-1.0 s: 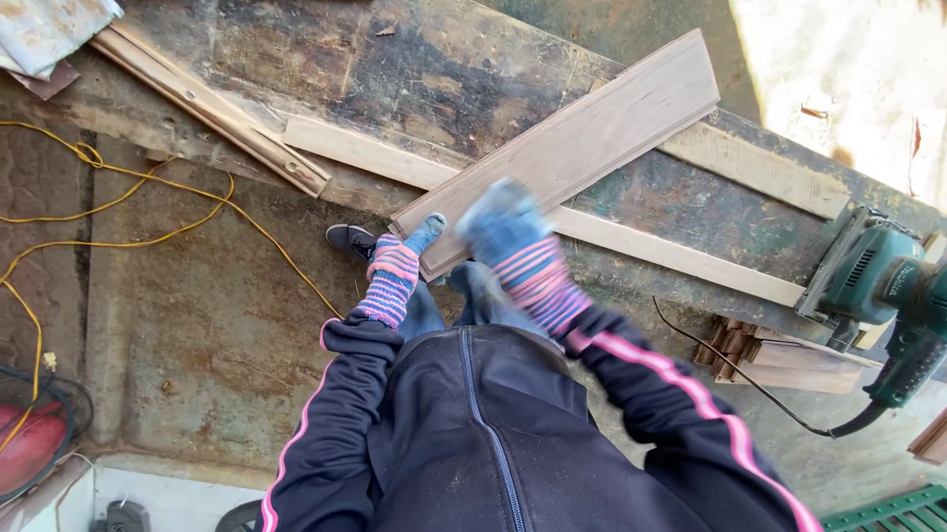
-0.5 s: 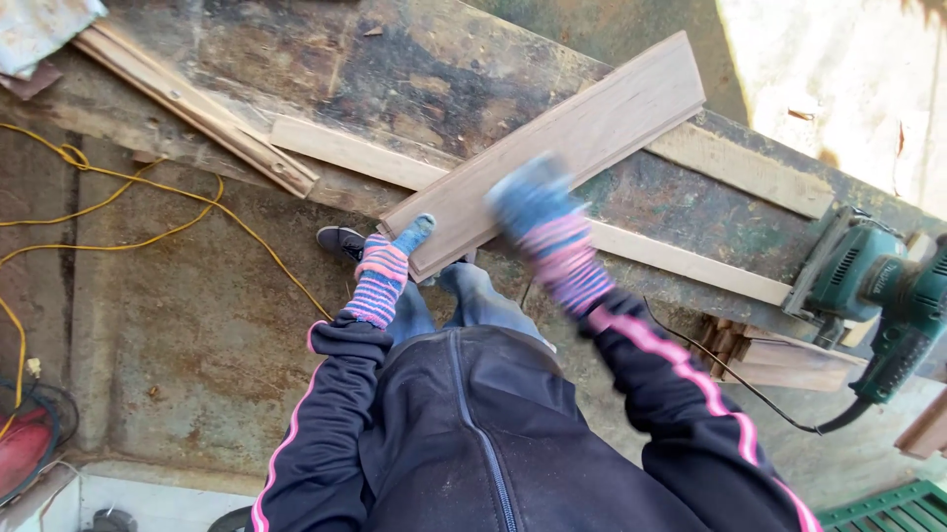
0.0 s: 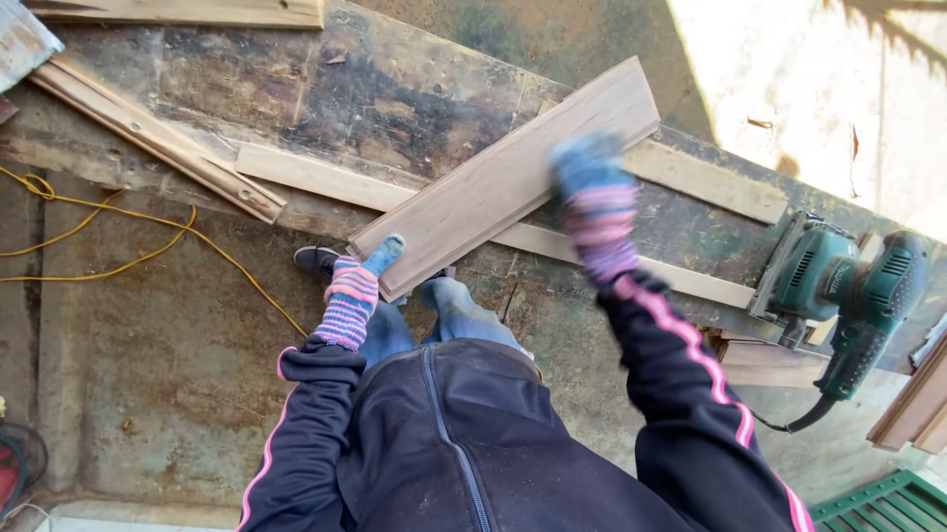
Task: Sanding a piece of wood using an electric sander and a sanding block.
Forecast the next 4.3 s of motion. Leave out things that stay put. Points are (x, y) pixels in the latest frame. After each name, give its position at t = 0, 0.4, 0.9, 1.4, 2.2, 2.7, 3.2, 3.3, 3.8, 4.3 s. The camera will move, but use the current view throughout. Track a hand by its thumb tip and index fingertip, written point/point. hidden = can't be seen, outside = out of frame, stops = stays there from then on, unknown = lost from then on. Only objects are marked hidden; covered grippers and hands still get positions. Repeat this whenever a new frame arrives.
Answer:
sanding block: (586, 155) (470, 202) (465, 189) (472, 190) (656, 120) (568, 184) (469, 221) (541, 173) (394, 236) (436, 236)
wide wooden board with grooved edges: (507, 177) (517, 176) (524, 173) (523, 174) (503, 175) (509, 182) (530, 175) (522, 180) (528, 173) (532, 174)
left hand: (374, 265)/(393, 242) (375, 263)/(386, 240) (416, 262)/(387, 270) (398, 265)/(388, 253) (361, 268)/(378, 235) (367, 274)/(387, 249) (390, 272)/(380, 255) (403, 266)/(380, 264) (424, 286)/(403, 280) (385, 286)/(396, 250)
right hand: (590, 174)/(575, 140) (600, 146)/(590, 136) (596, 147)/(573, 148) (475, 210)/(470, 189) (669, 150)/(679, 154) (632, 151)/(626, 128) (490, 240)/(474, 211) (540, 211)/(521, 181) (412, 271)/(385, 247) (456, 268)/(422, 246)

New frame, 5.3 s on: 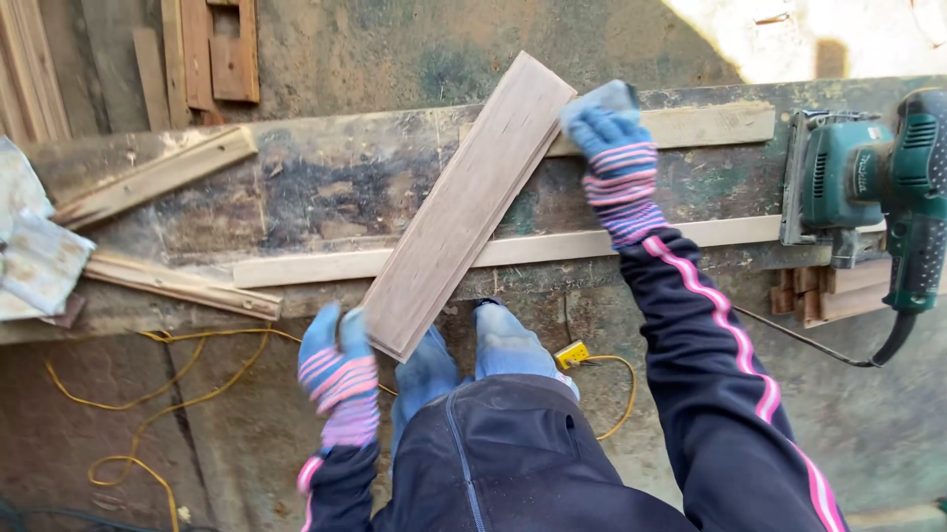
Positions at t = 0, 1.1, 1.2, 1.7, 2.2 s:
sanding block: (601, 106) (552, 160) (559, 137) (608, 90) (520, 171)
left hand: (361, 313)/(342, 307) (462, 213)/(429, 172) stops
right hand: (603, 152)/(578, 118) (537, 172)/(526, 147) (537, 176)/(524, 154) (587, 112)/(591, 97) (517, 211)/(510, 170)

